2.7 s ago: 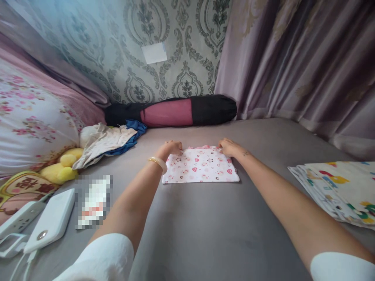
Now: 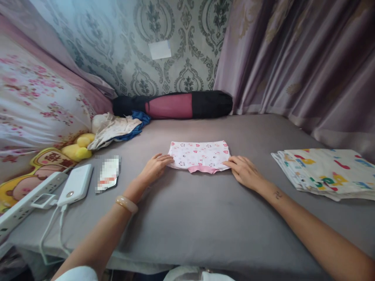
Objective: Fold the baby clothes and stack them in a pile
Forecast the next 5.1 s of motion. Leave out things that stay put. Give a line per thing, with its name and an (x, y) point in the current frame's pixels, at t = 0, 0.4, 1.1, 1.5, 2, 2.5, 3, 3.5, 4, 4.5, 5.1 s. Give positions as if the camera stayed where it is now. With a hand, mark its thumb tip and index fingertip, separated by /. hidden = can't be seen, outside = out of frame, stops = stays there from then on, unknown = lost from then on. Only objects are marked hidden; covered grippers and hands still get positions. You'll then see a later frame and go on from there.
left hand: (164, 165)/(175, 162) (179, 156)/(184, 152) (200, 151)/(200, 145) (200, 151)/(199, 145) (200, 150)/(197, 144) (196, 149)/(191, 144) (190, 149)/(184, 144) (187, 149)/(183, 145) (185, 147)/(179, 144) (198, 151)/(191, 146) (161, 139)/(170, 135)
right hand: (234, 168)/(222, 165) (217, 156)/(210, 153) (202, 154)/(200, 145) (202, 153)/(200, 145) (206, 151)/(205, 144) (209, 150)/(209, 144) (212, 149)/(214, 143) (217, 147)/(220, 143) (219, 147)/(222, 142) (213, 150)/(217, 144) (194, 152)/(198, 145)

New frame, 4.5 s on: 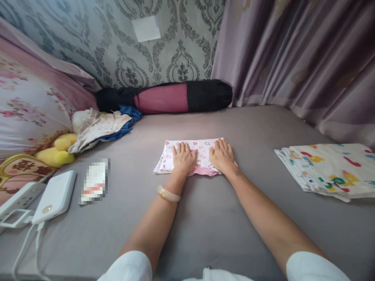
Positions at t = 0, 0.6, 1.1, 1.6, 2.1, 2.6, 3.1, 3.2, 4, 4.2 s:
left hand: (195, 150)/(188, 144) (153, 138)/(163, 133) (148, 143)/(149, 139) (143, 144)/(143, 140) (141, 144)/(140, 141) (139, 145)/(141, 141) (145, 142)/(148, 138) (150, 138)/(156, 136) (187, 151)/(188, 145) (188, 151)/(189, 147)
right hand: (212, 148)/(216, 141) (191, 151)/(195, 143) (183, 152)/(187, 143) (174, 151)/(179, 143) (162, 150)/(166, 142) (162, 153)/(165, 144) (168, 154)/(170, 144) (174, 153)/(176, 143) (191, 151)/(193, 143) (191, 150)/(193, 143)

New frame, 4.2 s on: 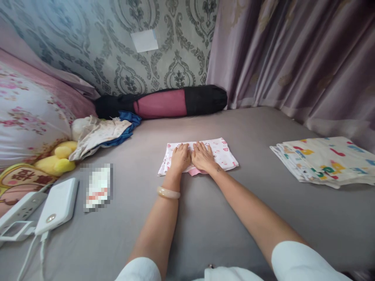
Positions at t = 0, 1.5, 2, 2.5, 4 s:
white baby shirt with pink print and pink collar: (198, 156) (198, 156) (198, 156) (200, 156) (243, 149)
left hand: (191, 152)/(191, 148) (190, 151)/(190, 146) (189, 151)/(187, 146) (168, 150)/(164, 153) (207, 138)/(198, 141)
right hand: (193, 151)/(194, 144) (216, 147)/(218, 140) (217, 148)/(218, 142) (229, 148)/(226, 150) (265, 141)/(273, 143)

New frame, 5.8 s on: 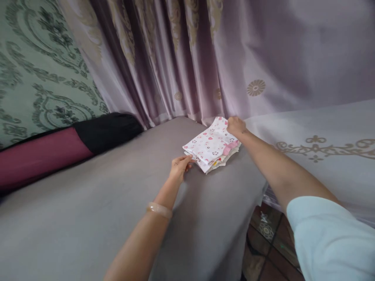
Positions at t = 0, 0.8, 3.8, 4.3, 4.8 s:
white baby shirt with pink print and pink collar: (211, 142) (208, 146) hidden hidden (190, 158)
left hand: (194, 155)/(193, 159) (141, 192)/(141, 192) unknown

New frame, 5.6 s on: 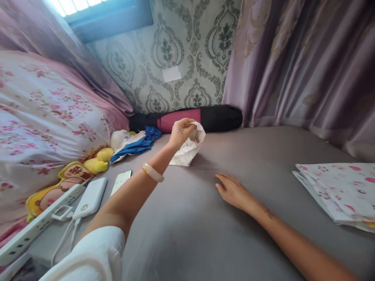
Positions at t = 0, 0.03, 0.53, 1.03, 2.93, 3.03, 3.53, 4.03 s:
cream long-sleeved baby shirt: (189, 147) (190, 147) (200, 151) (196, 152) (216, 127) (216, 141) (217, 129) (212, 135)
left hand: (196, 126)/(197, 124) (197, 127)/(199, 125) (209, 133)/(206, 134) (197, 128)/(187, 138) (185, 114)/(182, 117) (183, 111)/(181, 115) (186, 107)/(183, 112) (180, 109)/(177, 114)
right hand: (219, 184)/(215, 176) (217, 183)/(212, 175) (193, 164)/(193, 152) (216, 151)/(215, 150) (245, 104)/(246, 111) (246, 104)/(247, 111) (250, 101)/(251, 107) (250, 101)/(250, 106)

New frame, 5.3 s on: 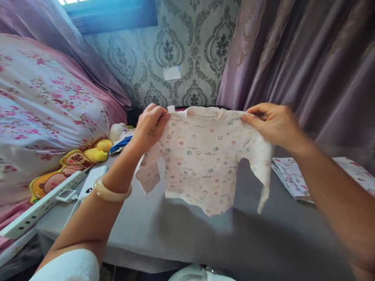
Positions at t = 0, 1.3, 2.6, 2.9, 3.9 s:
cream long-sleeved baby shirt: (201, 160) (203, 172) (202, 167) stops
left hand: (168, 117)/(170, 119) (184, 143)/(184, 144) (171, 150)/(170, 153) (170, 150)/(169, 151) (159, 145)/(156, 147)
right hand: (241, 118)/(243, 117) (218, 146)/(219, 145) (229, 164)/(231, 164) (230, 160)/(235, 162) (253, 154)/(249, 152)

